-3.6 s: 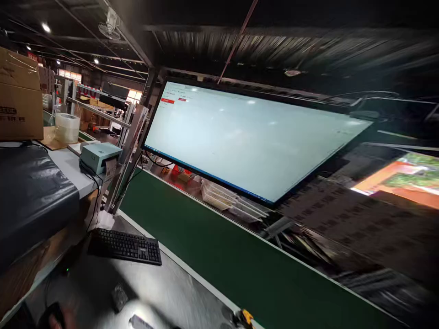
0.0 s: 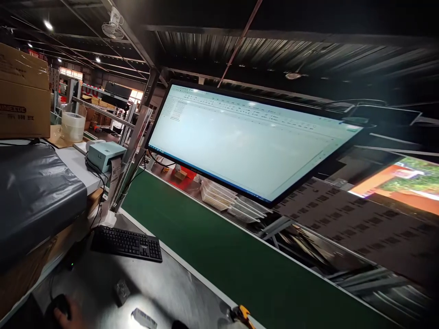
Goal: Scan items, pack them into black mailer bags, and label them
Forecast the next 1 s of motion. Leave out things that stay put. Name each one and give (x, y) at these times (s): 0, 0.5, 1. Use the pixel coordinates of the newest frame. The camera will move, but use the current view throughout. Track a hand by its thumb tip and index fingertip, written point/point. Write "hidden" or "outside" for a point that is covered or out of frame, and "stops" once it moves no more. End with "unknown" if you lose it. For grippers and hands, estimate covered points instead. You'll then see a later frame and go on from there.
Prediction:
black handheld barcode scanner: (180, 325) (172, 281) (166, 247)

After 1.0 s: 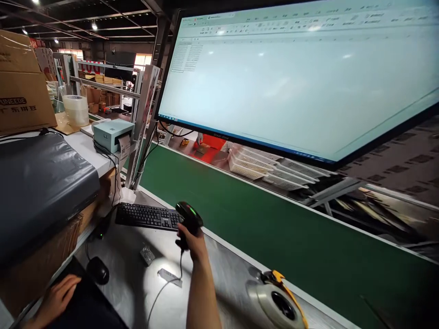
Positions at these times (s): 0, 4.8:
black handheld barcode scanner: (188, 222) (175, 298)
left hand: (80, 284)/(83, 282) (162, 313)/(169, 294)
right hand: (177, 222)/(180, 225) (171, 292)/(172, 292)

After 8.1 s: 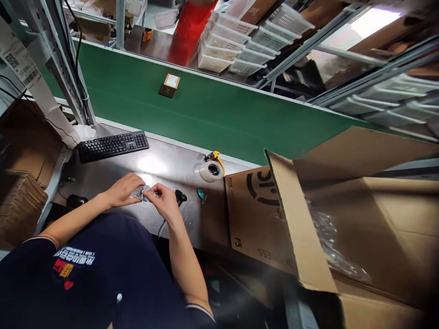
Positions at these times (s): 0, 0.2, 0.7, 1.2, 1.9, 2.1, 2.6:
small flat plastic packet: (145, 191) (148, 192) (150, 183) (157, 183) (154, 183) stops
small clear packet of parts: (137, 193) (138, 193) (144, 184) (147, 184) (144, 179) stops
left hand: (141, 198)/(144, 187) (143, 201)/(148, 186) (143, 189)/(143, 188) (150, 186)/(149, 189) (150, 188)/(148, 191) stops
right hand: (145, 191)/(151, 194) (146, 193)/(147, 185) (151, 190)/(155, 183) (156, 188)/(160, 181) (151, 184)/(154, 181) (152, 187)/(154, 178) (152, 185)/(153, 181)

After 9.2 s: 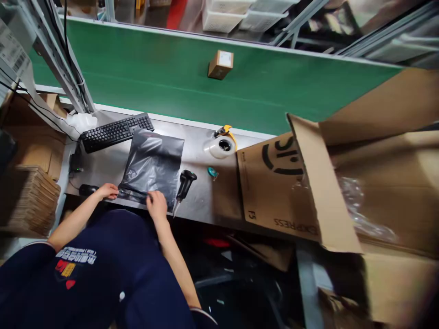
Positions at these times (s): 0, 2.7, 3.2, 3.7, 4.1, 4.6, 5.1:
thin adhesive liner strip: hidden (169, 215) outside outside hidden hidden hidden
left hand: (123, 192)/(118, 191) (113, 189)/(112, 190) (110, 191)/(110, 190) (107, 188)/(105, 190) (116, 177)/(126, 173) (127, 174)/(133, 166) (114, 199)/(126, 187)
right hand: (147, 198)/(144, 194) (172, 223)/(172, 224) (270, 324)/(266, 324) (271, 325)/(268, 316) (159, 204)/(160, 189) (119, 208)/(114, 203) (159, 203)/(164, 189)

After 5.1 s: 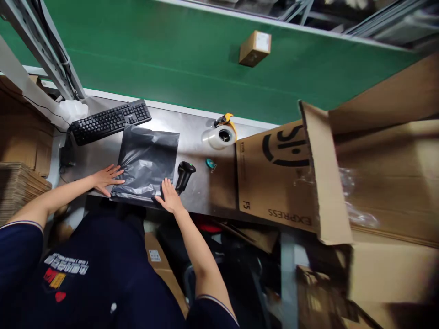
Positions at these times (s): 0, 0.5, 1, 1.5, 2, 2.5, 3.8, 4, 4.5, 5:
black mailer bag: (146, 164) (141, 174) (141, 172) (143, 168) (141, 168) (140, 166) (146, 169) (147, 170) (146, 163) (146, 163)
white shipping label: outside outside outside outside outside outside outside (39, 10) (149, 166) (142, 168)
left hand: (110, 193)/(123, 180) (103, 199)/(117, 191) (117, 174)/(116, 173) (114, 157)/(115, 161) (120, 153)/(112, 148) (125, 163)/(119, 150) outside (61, 31)/(60, 40) (140, 165)/(134, 170) (133, 174)/(133, 175)
right hand: (157, 196)/(162, 181) (170, 208)/(158, 195) (167, 180)/(167, 180) (172, 161)/(169, 168) (166, 157)/(172, 154) (154, 164)/(164, 156) unknown

